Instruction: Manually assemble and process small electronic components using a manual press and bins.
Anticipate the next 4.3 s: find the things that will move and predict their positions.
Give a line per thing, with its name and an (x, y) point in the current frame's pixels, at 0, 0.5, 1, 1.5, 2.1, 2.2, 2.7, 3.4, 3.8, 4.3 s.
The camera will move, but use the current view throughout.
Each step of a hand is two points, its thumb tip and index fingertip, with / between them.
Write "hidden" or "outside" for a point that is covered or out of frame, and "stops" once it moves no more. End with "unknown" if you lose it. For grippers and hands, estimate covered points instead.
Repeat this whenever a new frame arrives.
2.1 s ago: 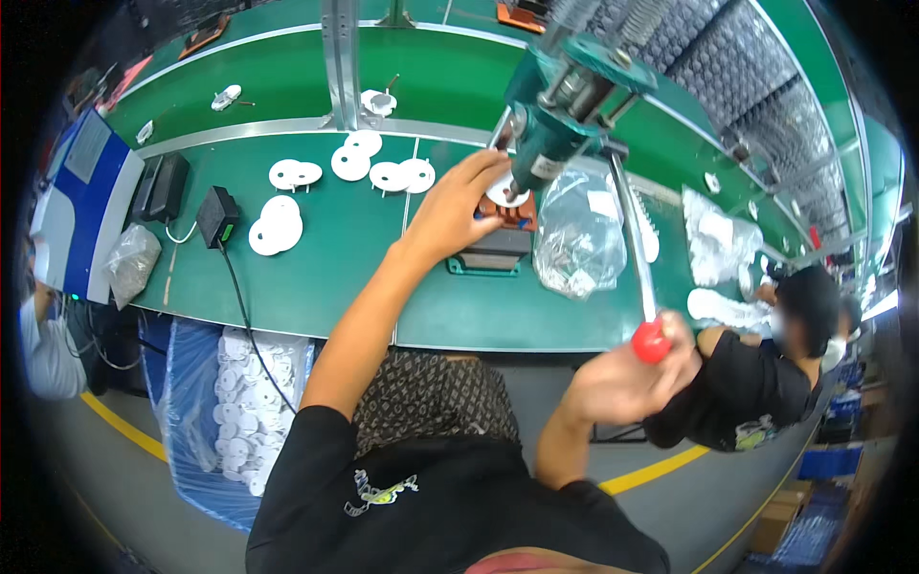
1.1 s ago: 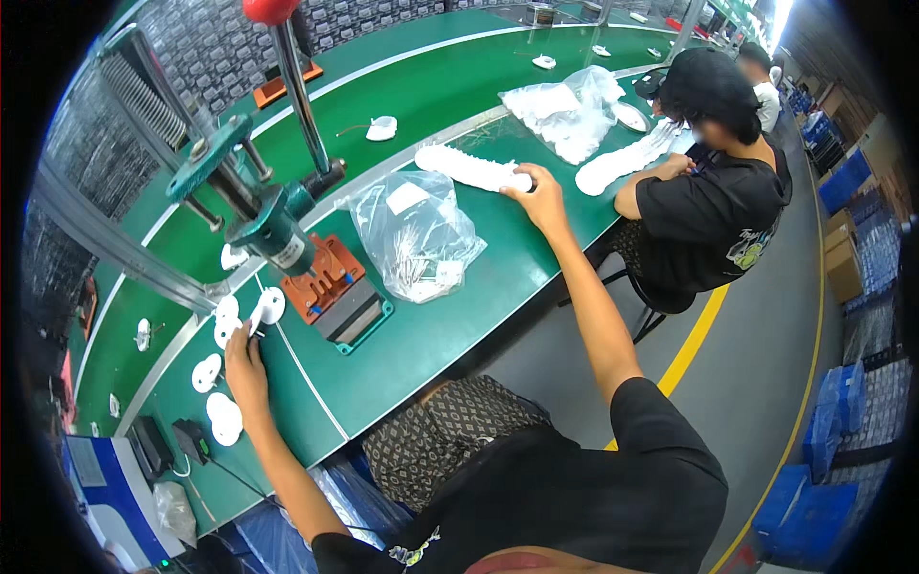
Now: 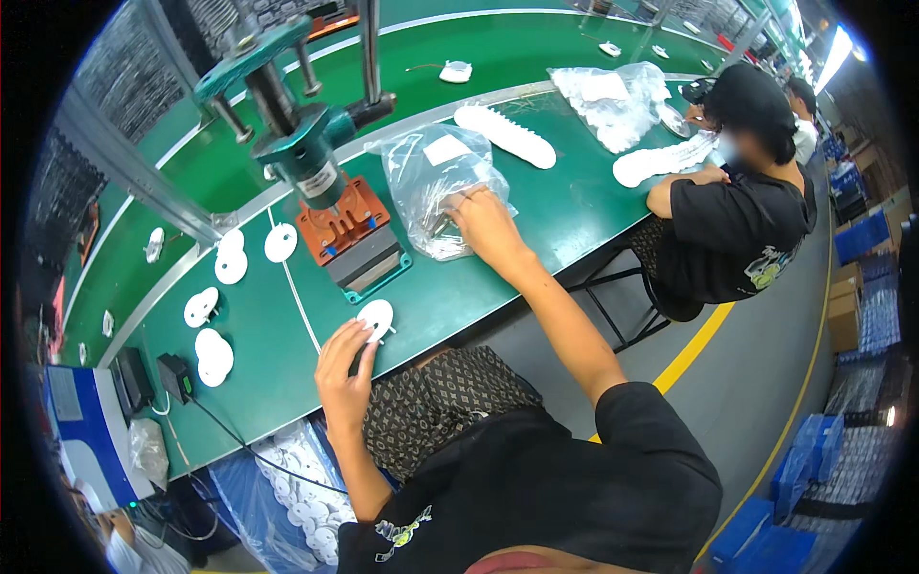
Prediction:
press lever with red knob: (369, 43) (369, 43) (369, 43) (369, 43) (371, 36) (361, 62) (431, 125) (369, 32) stops
white plastic disc: (375, 320) (376, 315) (376, 316) (358, 274) (338, 205) (335, 208) (335, 204) (483, 238) (552, 159) (544, 157)
white plastic disc: (280, 243) (280, 243) (280, 243) (280, 243) (280, 243) (280, 243) (280, 243) (280, 243) (272, 241) (255, 292)
left hand: (370, 345)/(365, 332) (393, 336)/(381, 311) (388, 336)/(375, 310) (369, 301)/(356, 279) (362, 223)/(333, 200) (350, 234)/(323, 212) (343, 228)/(319, 201) (343, 300)/(351, 296) (275, 241)/(264, 231) (224, 277)/(250, 274)
right hand: (446, 217)/(449, 208) (406, 307)/(397, 295) (387, 326)/(385, 310) (438, 314)/(432, 292) outside outside (542, 168)/(479, 131) (476, 261)/(499, 216) (540, 171)/(546, 154) (533, 199)/(535, 195)

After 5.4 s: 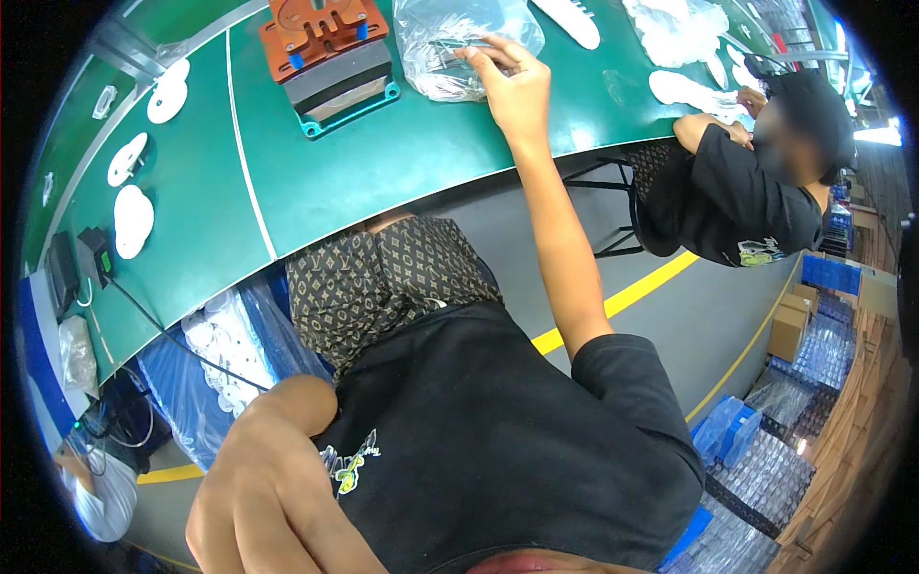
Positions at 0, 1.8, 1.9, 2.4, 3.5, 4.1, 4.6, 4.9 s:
white plastic disc: hidden (348, 163) (341, 136) (321, 10) (300, 100) (602, 35) (583, 46) (596, 44)
white plastic disc: (167, 100) (167, 100) (167, 100) (167, 100) (167, 100) (167, 100) (214, 97) (271, 112)
left hand: outside (345, 188)/(331, 152) (348, 170)/(340, 141) (355, 60)/(312, 13) (320, 112)/(306, 82) (148, 150)/(156, 101) (210, 107)/(207, 97) (279, 149)/(270, 119)
right hand: (470, 54)/(473, 39) (418, 167)/(434, 164) (416, 161)/(430, 163) (410, 107)/(441, 62) (407, 37)/outside (578, 39)/(598, 31) (564, 48)/(581, 33) (523, 78)/(531, 66)

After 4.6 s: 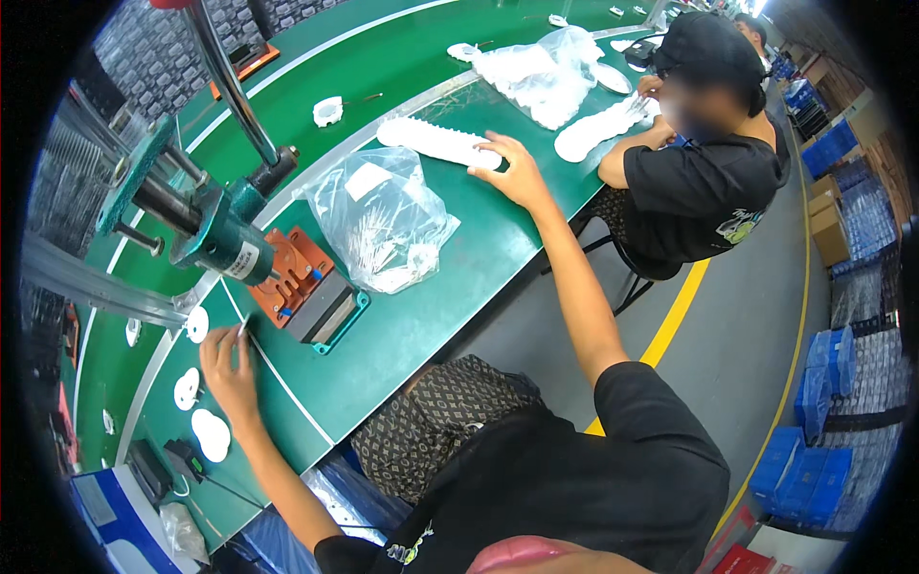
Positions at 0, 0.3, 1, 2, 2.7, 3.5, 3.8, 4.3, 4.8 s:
press lever with red knob: (230, 83) (230, 83) (230, 83) (230, 83) (230, 83) (306, 151) (242, 99) stops
white plastic disc: (238, 336) (286, 343) (340, 370) (340, 375) (283, 263) (280, 261) (322, 348) (509, 168) (494, 158)
left hand: (238, 340)/(233, 333) (304, 362)/(288, 343) (354, 386)/(342, 368) (360, 387)/(343, 373) (318, 279)/(275, 257) (299, 281)/(266, 264) (336, 354)/(320, 339) (228, 431)/(195, 435) (222, 423)/(193, 432)
right hand: (475, 169)/(481, 146) (449, 231)/(448, 219) (402, 251)/(398, 243) (362, 398)/(349, 377) (335, 276)/(332, 221) (365, 193)/(349, 83) (363, 348)/(355, 318) (497, 183)/(508, 156) (489, 171)/(493, 147)

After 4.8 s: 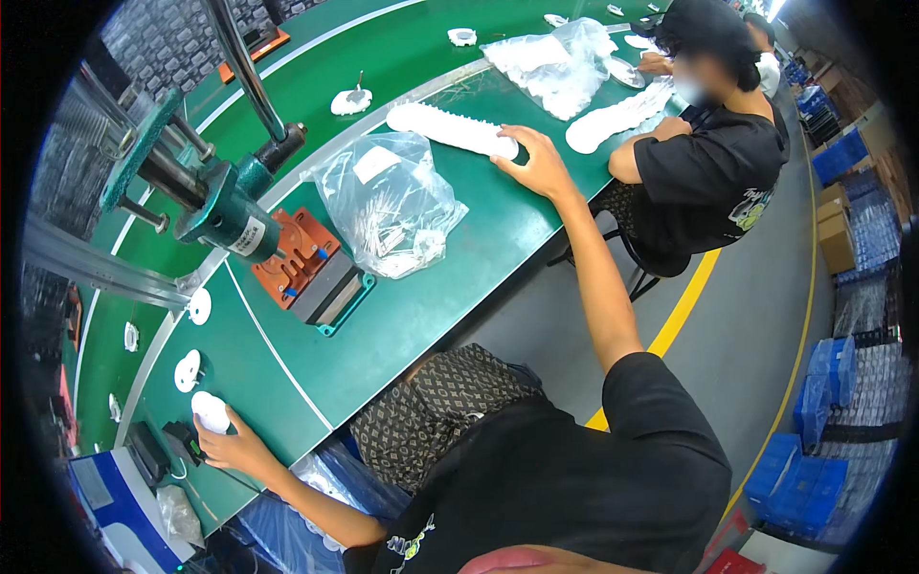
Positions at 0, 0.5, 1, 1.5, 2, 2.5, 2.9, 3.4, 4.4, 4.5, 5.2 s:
press lever with red knob: (246, 69) (246, 69) (246, 69) (246, 69) (246, 69) (246, 69) (246, 69) (246, 69) (246, 69) (246, 69) (344, 102)
white plastic disc: (213, 413) (267, 388) (327, 360) (328, 358) (340, 353) (343, 357) (341, 358) (338, 357) (292, 238) (295, 248) (294, 238)
small metal pin: hidden hidden hidden hidden (408, 272) (359, 341) (356, 341) (343, 351) hidden hidden hidden
left hand: (222, 406)/(192, 415) (257, 395)/(235, 379) (325, 356)/(307, 336) (353, 364)/(319, 337) (364, 366)/(331, 336) (371, 370)/(345, 339) (370, 370)/(345, 339) (364, 368)/(340, 340) (323, 260)/(275, 240) (327, 263)/(279, 243) (321, 254)/(276, 243)
right hand: (498, 160)/(502, 135) (392, 233)/(388, 217) (379, 225)/(385, 207) (376, 229)/(381, 210) (402, 267)/(398, 250) (370, 338)/(363, 331) (368, 339)/(361, 332) (359, 350)/(350, 344) (338, 235)/(330, 196) (261, 5)/outside (377, 58)/(345, 84)

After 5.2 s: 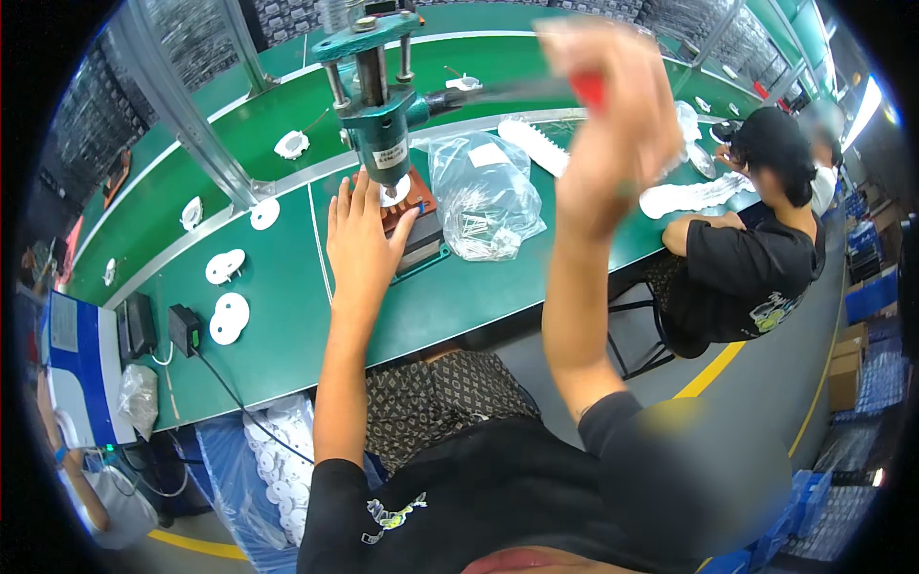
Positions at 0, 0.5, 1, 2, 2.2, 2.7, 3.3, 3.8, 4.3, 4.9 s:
press lever with red knob: (517, 90) (469, 36) (446, 41) (446, 41) (446, 41) (446, 41) (446, 41) (446, 41) (446, 41) hidden
white plastic disc: (264, 214) (264, 214) (264, 214) (274, 228) (284, 228) (297, 226) (318, 254) (369, 298) (390, 314) (395, 318)
white plastic disc: (393, 188) (397, 187) (421, 289) (591, 194) (593, 191) stops
left hand: (411, 212)/(376, 185) (397, 214)/(381, 182) (422, 311)/(414, 296) (279, 224)/(271, 209) (275, 217)/(275, 208) (282, 207)/(289, 210) (309, 227)/(312, 224) (386, 316)/(368, 280) (408, 334)/(392, 297) (417, 339)/(402, 299)
right hand: (598, 73)/(555, 77) (488, 40)/outside (420, 320)/(432, 286) (581, 206)/(593, 185) (583, 211)/(597, 199) (583, 199)/(610, 185) (472, 228)/(473, 214) (461, 230)/(467, 214) (468, 212)/(466, 203) (422, 320)/(421, 308)

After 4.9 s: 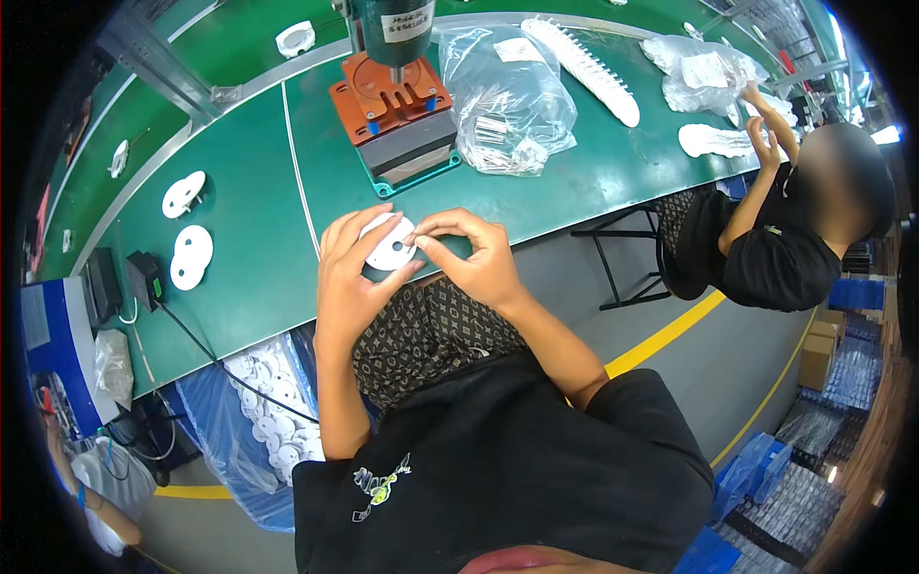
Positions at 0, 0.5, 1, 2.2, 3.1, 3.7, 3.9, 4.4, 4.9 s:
press lever with red knob: hidden hidden hidden (635, 92) outside outside outside outside hidden
white plastic disc: (389, 241) (387, 240) (402, 194) (415, 76) (627, 115) stops
white plastic disc: (191, 187) (191, 187) (191, 187) (191, 187) (187, 203) (260, 167) (356, 216) (387, 225) (389, 229)
small metal pin: hidden hidden hidden hidden hidden hidden hidden (491, 128) (446, 196)
left hand: (413, 265)/(396, 217) (410, 263)/(397, 218) (400, 235)/(400, 208) (420, 110)/(396, 59) (185, 200)/(176, 184) (252, 177)/(250, 162) (358, 233)/(353, 210) (394, 250)/(387, 221) (398, 254)/(388, 227)
right hand: (421, 243)/(420, 228) (417, 245)/(416, 227) (459, 247)/(464, 213) (752, 168)/(706, 160) (612, 120)/(632, 107) (616, 131)/(638, 122) (498, 150)/(498, 137) (499, 136)/(501, 126) (456, 186)/(451, 175)

